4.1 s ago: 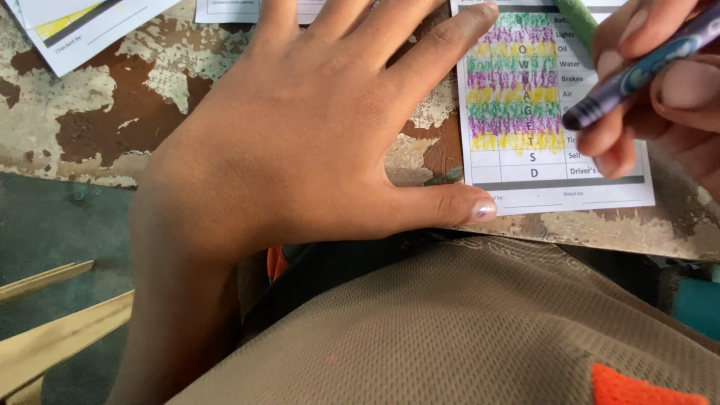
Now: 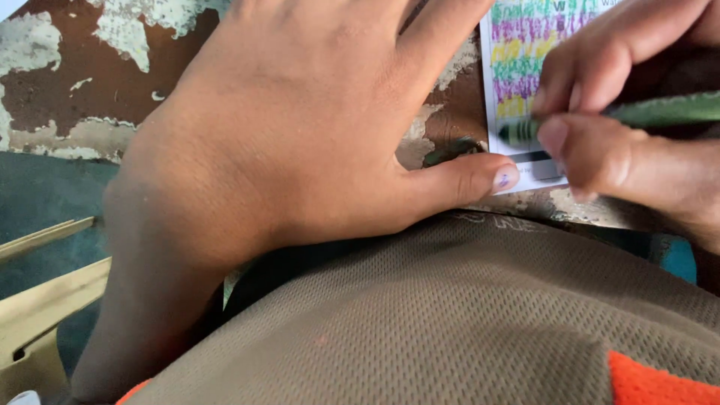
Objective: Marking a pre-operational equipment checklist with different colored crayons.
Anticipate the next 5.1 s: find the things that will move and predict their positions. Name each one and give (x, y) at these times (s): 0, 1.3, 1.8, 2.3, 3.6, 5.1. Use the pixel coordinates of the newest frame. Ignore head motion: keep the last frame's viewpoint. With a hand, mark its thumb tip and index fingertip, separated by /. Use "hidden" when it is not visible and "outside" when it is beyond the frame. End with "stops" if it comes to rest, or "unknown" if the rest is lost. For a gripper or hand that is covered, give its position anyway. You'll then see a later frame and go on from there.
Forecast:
green crayon: (636, 116) (643, 116) (645, 111) (642, 121) (665, 129) (602, 120)
left hand: (487, 193)/outside (471, 186)/outside (464, 178)/(467, 5) (475, 190)/outside (496, 191)/outside (487, 182)/outside
right hand: (548, 127)/(603, 89) (564, 136)/(609, 141) (577, 133)/(616, 147) (565, 139)/(588, 153) (586, 127)/(612, 128) (627, 122)/(642, 169)

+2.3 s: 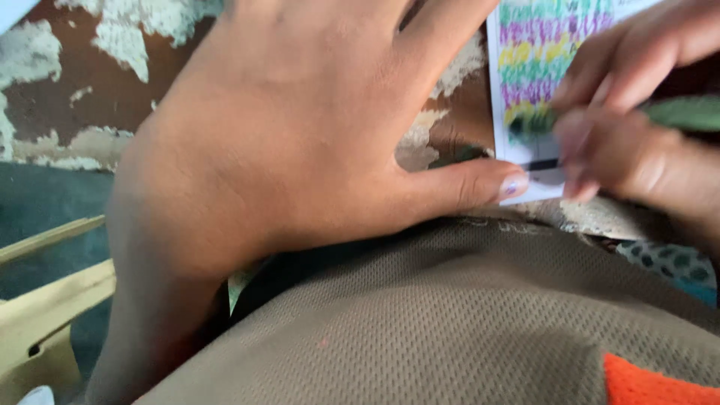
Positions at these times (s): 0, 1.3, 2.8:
green crayon: (652, 115) (678, 123) (612, 112)
left hand: (471, 192)/outside (493, 192)/outside (484, 183)/outside
right hand: (570, 134)/(595, 149) (592, 121)/(621, 122) (639, 114)/(655, 163)

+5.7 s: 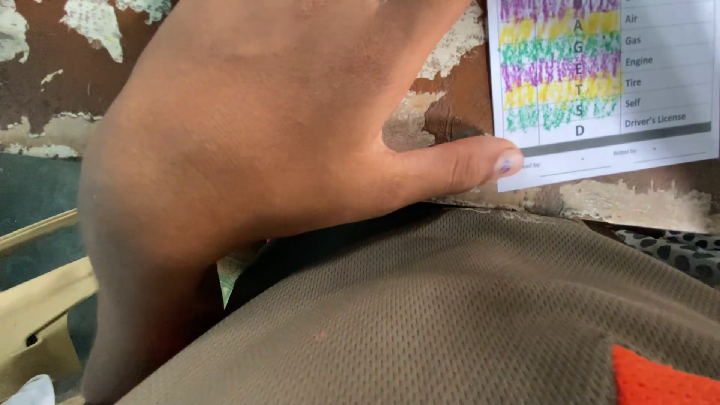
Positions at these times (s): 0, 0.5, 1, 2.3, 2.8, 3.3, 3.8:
purple crayon: hidden hidden (624, 86) (656, 163) (668, 160) (674, 149) (683, 145)
checklist sheet with green, purple and yellow rows: (605, 62) (609, 64) (603, 42) (624, 43) stops
left hand: (457, 162)/outside (501, 176)/outside (522, 202)/outside (495, 235)/outside (508, 229)/outside (518, 223)/outside (509, 203)/outside

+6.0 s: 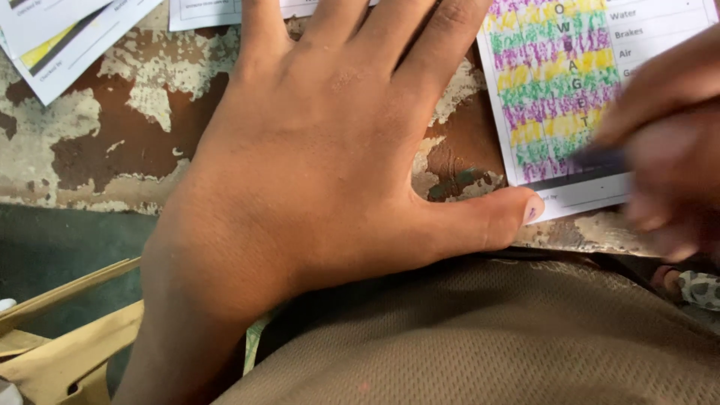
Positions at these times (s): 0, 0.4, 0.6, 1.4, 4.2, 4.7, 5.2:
purple crayon: (641, 144) (657, 154) (657, 151) (637, 156) (562, 136) stops
left hand: (516, 202)/outside (508, 210)/outside (510, 210)/outside (517, 216)/outside (509, 206)/outside (523, 206)/outside (581, 207)/outside
right hand: (649, 144)/(625, 143) (595, 156)/(579, 148) (574, 154)/(569, 159) (571, 175)/(549, 154) unknown

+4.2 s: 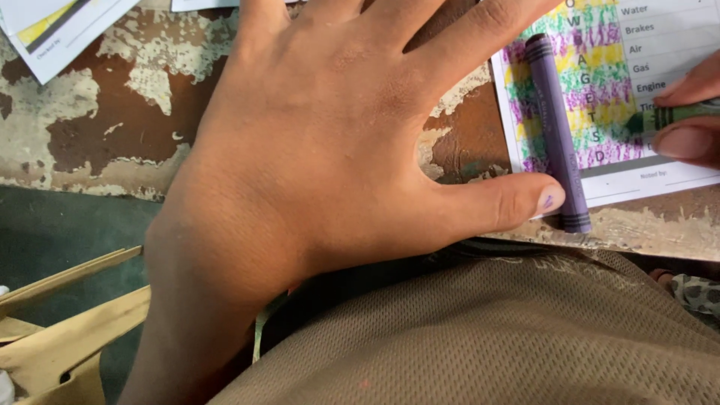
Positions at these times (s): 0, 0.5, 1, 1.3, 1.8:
green crayon: hidden hidden (719, 121) outside outside
left hand: (530, 200)/outside (544, 199)/outside (608, 197)/outside (600, 224)/outside (684, 328)/outside

